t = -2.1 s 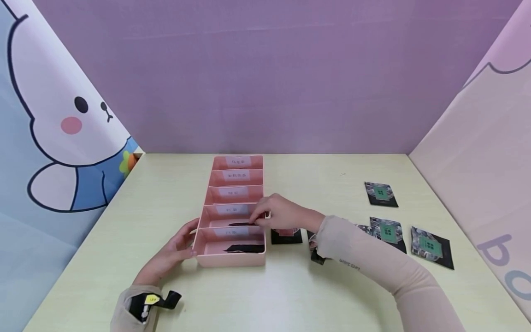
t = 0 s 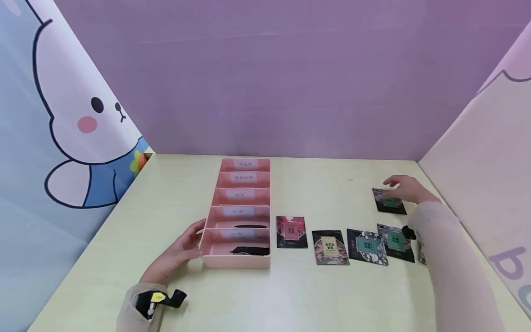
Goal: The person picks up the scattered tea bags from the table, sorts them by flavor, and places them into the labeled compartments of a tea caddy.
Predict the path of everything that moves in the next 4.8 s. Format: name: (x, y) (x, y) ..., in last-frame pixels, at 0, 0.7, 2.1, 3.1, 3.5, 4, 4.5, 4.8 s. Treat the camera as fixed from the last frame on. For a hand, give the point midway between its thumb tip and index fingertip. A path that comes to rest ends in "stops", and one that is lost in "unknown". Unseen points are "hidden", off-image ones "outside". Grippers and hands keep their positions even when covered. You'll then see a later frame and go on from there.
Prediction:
green-label tea bag: (388, 201) (389, 202) (380, 195) (318, 183) (300, 182) (280, 178) (262, 177) (255, 182)
right hand: (382, 191) (391, 192) (382, 186) (325, 175) (307, 173) (288, 169) (269, 169) (262, 175)

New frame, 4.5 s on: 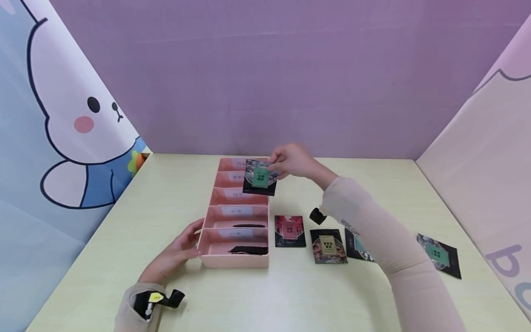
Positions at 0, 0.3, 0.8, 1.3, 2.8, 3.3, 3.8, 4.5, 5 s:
green-label tea bag: (260, 177) (253, 182) (250, 189) (249, 197) (248, 203) hidden hidden hidden hidden
right hand: (267, 169) (260, 174) (256, 183) (255, 196) (255, 202) (274, 194) (285, 201) (290, 223) (291, 225)

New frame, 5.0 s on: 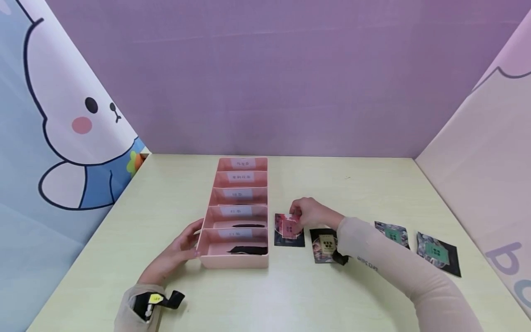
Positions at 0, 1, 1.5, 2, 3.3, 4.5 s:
red-label tea bag: (289, 230) (290, 223) (291, 208) (287, 198) (250, 210) (249, 224)
right hand: (290, 225) (298, 209) (300, 195) (297, 184) (259, 199) (260, 227)

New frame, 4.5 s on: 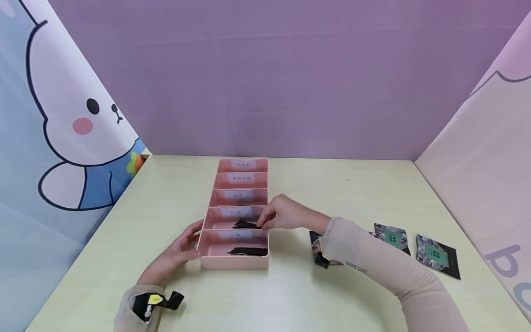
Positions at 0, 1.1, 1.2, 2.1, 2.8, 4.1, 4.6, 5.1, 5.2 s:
yellow-label tea bag: (317, 245) (317, 245) (317, 245) (330, 254) (332, 241) (305, 183) (296, 172) (283, 160) (280, 161)
right hand: (259, 229) (292, 229) (296, 233) (316, 256) (316, 245) (308, 172) (302, 161) (292, 150) (289, 150)

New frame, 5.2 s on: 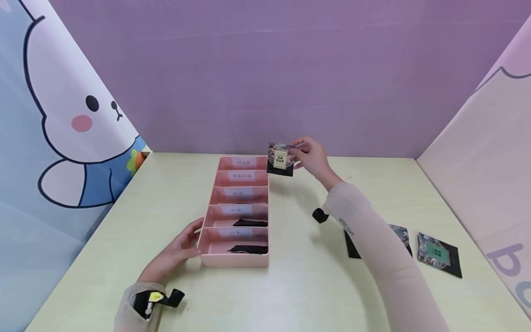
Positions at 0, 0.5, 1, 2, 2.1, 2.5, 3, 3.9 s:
yellow-label tea bag: (280, 160) (272, 148) (257, 152) (250, 169) (250, 169) hidden hidden hidden
right hand: (290, 148) (284, 142) (268, 147) (260, 170) (260, 171) (262, 170) (275, 176) (316, 204)

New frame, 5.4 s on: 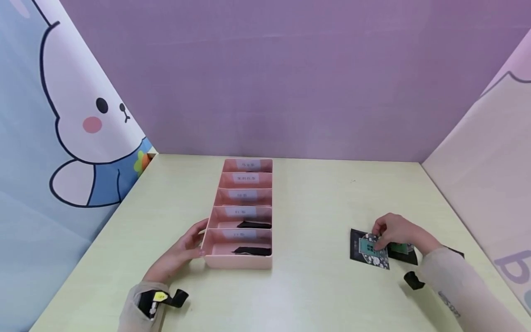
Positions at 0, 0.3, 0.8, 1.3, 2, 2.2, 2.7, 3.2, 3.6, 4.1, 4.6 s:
teal-label floral tea bag: (369, 249) (366, 244) (359, 234) (350, 220) (323, 205) (317, 197) (291, 179) (269, 165) (258, 179) (246, 191) (249, 191)
right hand: (374, 244) (373, 239) (363, 223) (347, 201) (319, 185) (312, 178) (286, 162) (262, 152) (250, 169) (241, 188) (247, 189)

